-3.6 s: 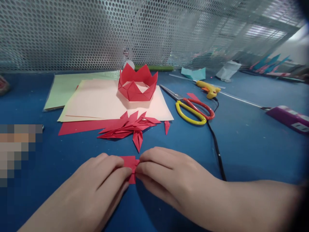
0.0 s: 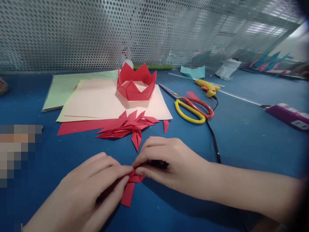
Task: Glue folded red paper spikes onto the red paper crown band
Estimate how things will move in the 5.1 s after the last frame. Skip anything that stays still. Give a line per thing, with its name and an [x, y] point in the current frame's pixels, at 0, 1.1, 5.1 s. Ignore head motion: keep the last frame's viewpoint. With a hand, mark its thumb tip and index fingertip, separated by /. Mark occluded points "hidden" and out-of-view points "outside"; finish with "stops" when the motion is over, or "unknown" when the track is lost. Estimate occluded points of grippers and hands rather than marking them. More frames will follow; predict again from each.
left hand: [127, 177]/[134, 175] [121, 177]/[120, 184] [113, 188]/[130, 174]
right hand: [138, 169]/[134, 172] [136, 171]/[136, 176] [139, 174]/[137, 180]

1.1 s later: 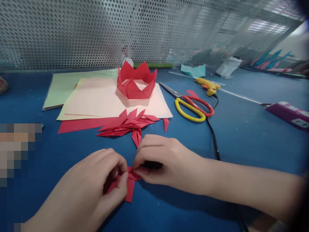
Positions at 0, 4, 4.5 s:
left hand: [122, 174]/[121, 181] [114, 185]/[130, 172] [114, 185]/[125, 182]

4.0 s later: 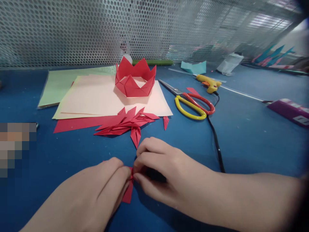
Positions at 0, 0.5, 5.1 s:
small red paper folded into a spike: [132, 173] [130, 171] [163, 124]
left hand: [110, 187]/[128, 173] [111, 187]/[123, 183] unknown
right hand: [137, 172]/[135, 178] [137, 171]/[138, 175] [161, 109]/[154, 108]

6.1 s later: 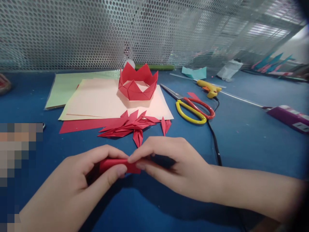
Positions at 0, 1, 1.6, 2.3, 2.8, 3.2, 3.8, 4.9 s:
small red paper square: [123, 166] [128, 171] [134, 177] [135, 159] [132, 173] [132, 172] [138, 182] [138, 190]
left hand: [128, 165]/[126, 158] [130, 169]/[128, 181] [128, 165]/[109, 203] [131, 165]/[129, 142] [134, 179]/[136, 169] [135, 179]/[133, 183] [132, 174]/[137, 165] [131, 178]/[141, 183]
right hand: [142, 163]/[130, 165] [127, 174]/[133, 171] [132, 167]/[142, 176] [141, 147]/[135, 141] [133, 169]/[121, 146] [138, 173]/[131, 154] [146, 172]/[131, 174] [136, 197]/[134, 192]

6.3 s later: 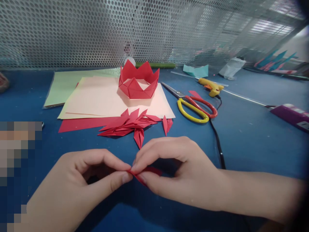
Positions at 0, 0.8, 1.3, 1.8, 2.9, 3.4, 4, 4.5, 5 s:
small red paper square: [141, 174] [137, 176] [143, 185] [148, 201] [141, 167] [136, 156] [132, 158] stops
left hand: [131, 175]/[130, 175] [129, 176]/[126, 182] [133, 180]/[133, 189] unknown
right hand: [140, 173]/[133, 176] [135, 176]/[132, 176] [137, 182]/[136, 184] [159, 182]/[144, 188] [141, 183]/[158, 203] [138, 175]/[142, 177] [138, 171]/[141, 173] [140, 176]/[139, 177] [141, 171]/[139, 173]

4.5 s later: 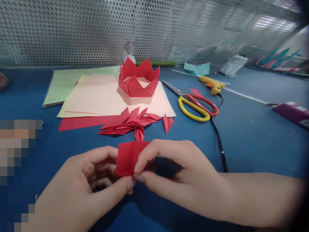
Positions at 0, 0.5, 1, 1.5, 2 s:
small red paper square: [132, 159] [132, 158] [138, 168] [152, 172] [149, 177]
left hand: [137, 184]/[133, 169] [138, 183]/[138, 163] [138, 185]/[134, 161] [134, 180]/[131, 171] [134, 172]/[130, 164]
right hand: [140, 175]/[139, 176] [141, 170]/[139, 172] [134, 190]/[137, 162] [137, 182]/[121, 163] [133, 177]/[133, 169]

